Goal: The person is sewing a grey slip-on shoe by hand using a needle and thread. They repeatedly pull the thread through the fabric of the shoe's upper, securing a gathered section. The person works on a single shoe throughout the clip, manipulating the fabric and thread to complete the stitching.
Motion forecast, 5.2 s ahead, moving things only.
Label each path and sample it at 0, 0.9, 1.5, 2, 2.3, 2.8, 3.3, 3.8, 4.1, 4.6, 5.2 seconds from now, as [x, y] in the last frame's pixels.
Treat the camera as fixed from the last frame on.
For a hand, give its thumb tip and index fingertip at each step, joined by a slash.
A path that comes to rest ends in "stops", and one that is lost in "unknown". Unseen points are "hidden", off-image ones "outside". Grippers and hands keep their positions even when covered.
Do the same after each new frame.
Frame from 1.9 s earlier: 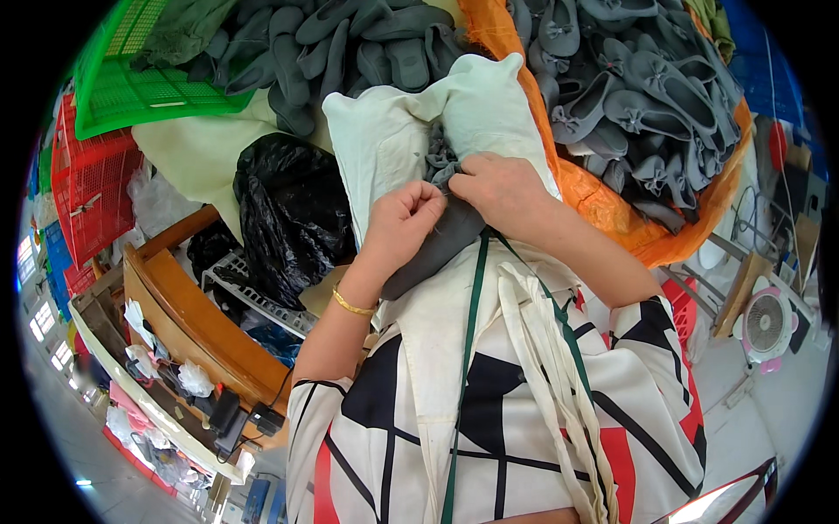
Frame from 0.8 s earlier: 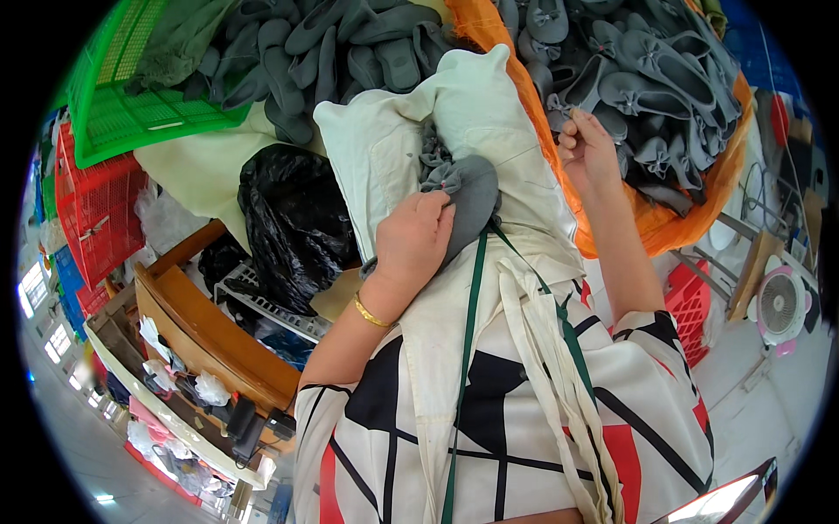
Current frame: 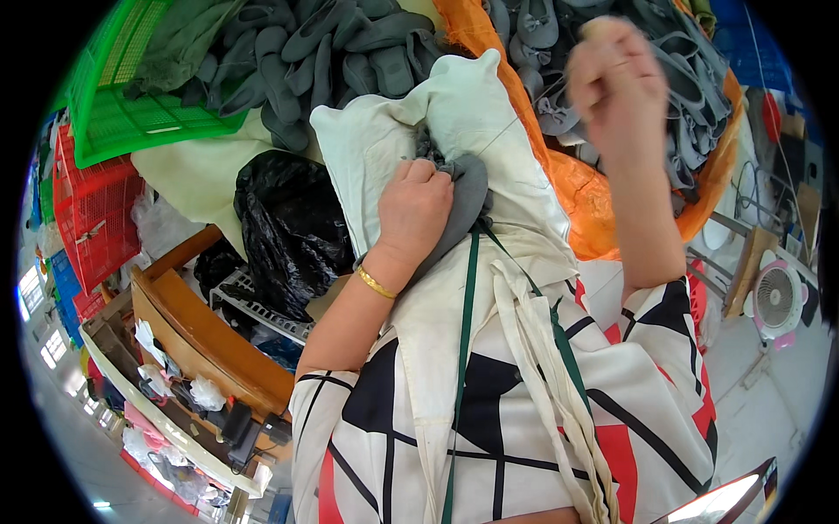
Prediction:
grey slip-on shoe: [450, 216] [438, 223] [438, 226] [435, 230] [435, 230] [436, 230] [444, 231] [449, 228] [447, 224] [434, 209] [392, 222]
small metal thread snips: [482, 220] [473, 230] [487, 207] [444, 184] [442, 183] [442, 198] [488, 221] stops
sewing needle with thread: [587, 29] [485, 138] [485, 138] [485, 138] [485, 138] [485, 138] [485, 175] [561, 141] [646, 122] [481, 154] hidden
left hand: [449, 185]/[445, 187] [433, 176]/[431, 176] [435, 174]/[436, 177] [436, 177]/[437, 179] [436, 178]/[437, 180] [436, 178]/[438, 179] [448, 195]/[454, 197] [441, 193]/[444, 194] [435, 203]/[435, 205] [450, 231]/[444, 225] [423, 234]/[416, 232]
right hand: [598, 38]/[589, 34] [476, 237]/[510, 220] [491, 220]/[487, 200] [462, 192]/[467, 179] [462, 191]/[466, 178] [461, 205]/[467, 192] [502, 191]/[497, 185] [585, 142]/[576, 141] [653, 127]/[646, 125] [485, 161]/[487, 149] [454, 204]/[455, 184]

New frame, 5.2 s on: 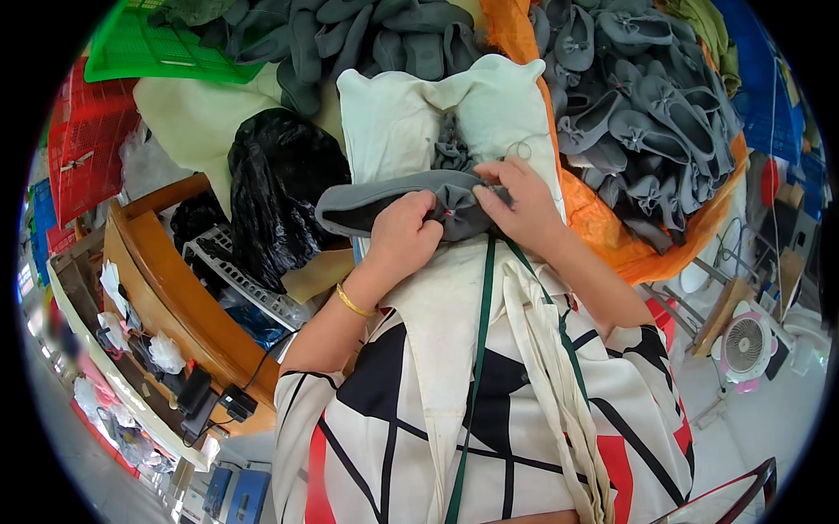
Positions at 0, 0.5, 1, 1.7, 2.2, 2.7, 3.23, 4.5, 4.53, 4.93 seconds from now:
grey slip-on shoe: [409, 200] [412, 201] [405, 197] [402, 208] [396, 160] [537, 84] [649, 48] stops
small grey fabric bow: hidden hidden hidden hidden hidden hidden hidden [459, 155] [458, 157] [445, 178]
left hand: [436, 219]/[428, 216] [455, 219]/[432, 215] [448, 222]/[430, 214] [446, 202]/[427, 216] [451, 180]/[453, 167] [430, 171]/[430, 165] [439, 109]/[426, 97] [440, 152]/[453, 162] [441, 158]/[450, 163] [438, 185]/[440, 177]
right hand: [477, 195]/[481, 176] [477, 235]/[461, 224] [469, 239]/[458, 230] [454, 193]/[462, 182] [493, 161]/[483, 164] [605, 101]/[593, 95] [534, 150]/[530, 152] [477, 165]/[476, 145] [477, 165]/[477, 145] [464, 177]/[462, 169]

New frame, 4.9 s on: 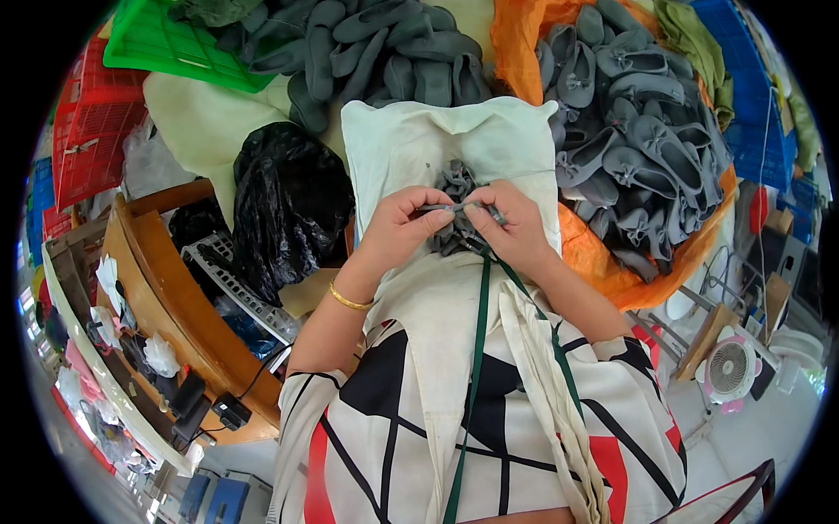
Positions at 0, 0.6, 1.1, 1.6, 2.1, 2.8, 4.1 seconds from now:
small grey fabric bow: [455, 210] [450, 243] [451, 248] [451, 259] [451, 264] [449, 260] [432, 203]
sewing needle with thread: hidden [460, 236] [460, 242] [457, 253] [458, 257] [457, 245] [510, 164]
left hand: [448, 216]/[450, 208] [438, 248]/[440, 230] [441, 253]/[443, 236] [446, 263]/[450, 249] [448, 269]/[451, 254] [453, 268]/[455, 253] [444, 204]/[440, 198]
right hand: [473, 210]/[471, 202] [478, 241]/[469, 237] [482, 245]/[468, 241] [472, 253]/[463, 251] [475, 258]/[464, 257] [462, 252]/[450, 230] [521, 179]/[523, 159]

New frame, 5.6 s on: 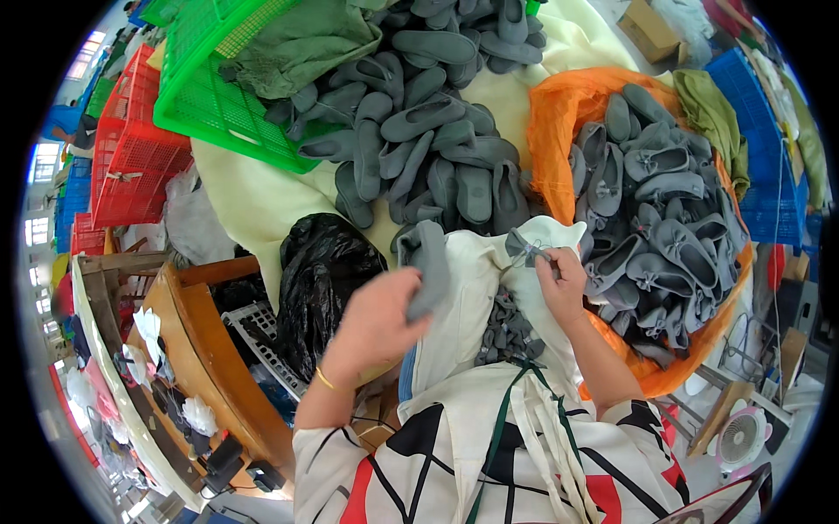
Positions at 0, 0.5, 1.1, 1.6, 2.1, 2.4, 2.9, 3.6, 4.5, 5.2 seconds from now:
grey slip-on shoe: [427, 269] [418, 293] [437, 329] [450, 323] [449, 321] [449, 321] [448, 329] [448, 330] [444, 339] [498, 318]
small grey fabric bow: [524, 250] [528, 280] [468, 324] [471, 354] [478, 358] [478, 358] hidden hidden hidden [509, 328]
sewing needle with thread: [541, 255] [543, 280] [512, 311] [483, 338] [471, 329] [471, 329] [471, 334] [472, 337] [471, 329] [553, 312]
left hand: [425, 311]/[416, 283] [461, 327]/[427, 315] [455, 342]/[451, 328] [451, 328]/[452, 321] [455, 326]/[447, 318] [456, 327]/[448, 319] [462, 335]/[454, 322] [455, 332]/[452, 322] [476, 343]/[478, 332] [503, 339]/[501, 326]
right hand: [541, 262]/[545, 256] [541, 290]/[539, 287] [487, 329]/[481, 323] [488, 355]/[484, 346] [483, 335]/[479, 330] [484, 337]/[480, 331] [481, 339]/[482, 337] [482, 344]/[478, 337] [481, 332]/[485, 326] [557, 311]/[552, 317]

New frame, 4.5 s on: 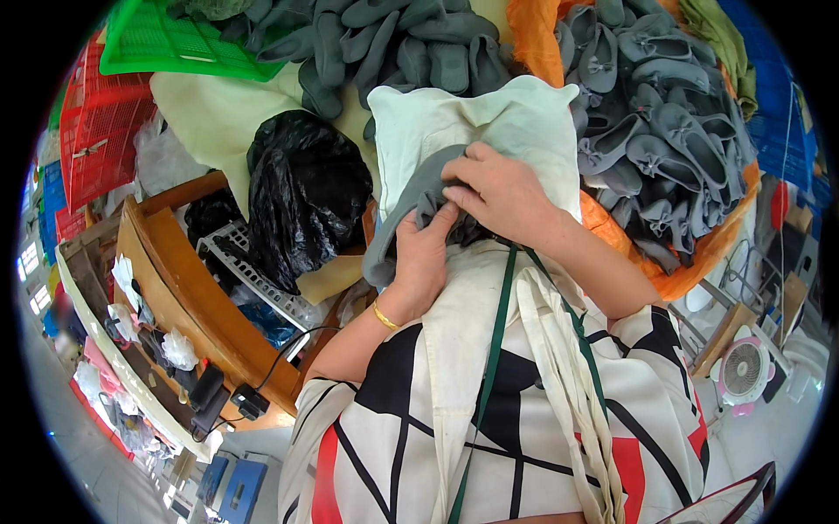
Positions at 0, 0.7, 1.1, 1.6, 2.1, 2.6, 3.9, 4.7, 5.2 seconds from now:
grey slip-on shoe: [414, 203] [480, 179] [484, 177] [484, 179] [478, 169] stops
small grey fabric bow: hidden [493, 187] [470, 184] [464, 189] [470, 198] [472, 199] [489, 209] stops
sewing needle with thread: [444, 185] [544, 166] [592, 159] [607, 162] [483, 207] [481, 208] [497, 216] [503, 215] [498, 221]
left hand: [453, 203]/[455, 191] [487, 200]/[484, 186] [487, 188]/[479, 203] [466, 197]/[466, 198] [459, 198]/[469, 200] [460, 197]/[469, 202] [488, 215]/[486, 208] [492, 215]/[488, 209] [494, 218]/[492, 214]
right hand: [457, 187]/[461, 180] [550, 164]/[545, 173] [598, 161]/[596, 170] [620, 168]/[618, 160] [501, 217]/[491, 212] [498, 217]/[489, 210] [496, 217]/[496, 220] [507, 219]/[497, 214] [498, 222]/[488, 192]

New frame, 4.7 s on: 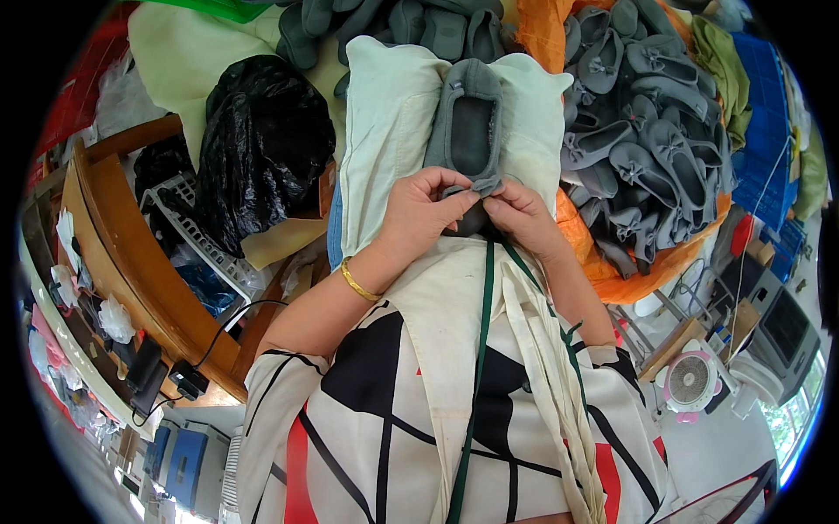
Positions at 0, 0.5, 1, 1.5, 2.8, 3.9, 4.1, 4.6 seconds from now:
grey slip-on shoe: [467, 141] [467, 141] [467, 141] [453, 157] stops
small grey fabric bow: [475, 189] [477, 193] [467, 192] [438, 198] [445, 225] [443, 226] [441, 229] hidden
sewing needle with thread: [482, 198] [479, 204] [466, 174] [460, 190] [456, 213] [446, 210] [442, 207] [423, 194]
left hand: [473, 197]/[469, 189] [475, 200]/[472, 195] [465, 198]/[462, 193] [451, 206]/[451, 195] [420, 230]/[439, 221] [418, 227]/[437, 218] [417, 229]/[439, 219] [426, 233]/[445, 222]
right hand: [486, 203]/[476, 195] [480, 205]/[472, 170] [477, 184]/[469, 173] [469, 195]/[473, 192] [472, 217]/[465, 212] [458, 211]/[452, 206] [449, 207]/[454, 198] [439, 194]/[441, 192]

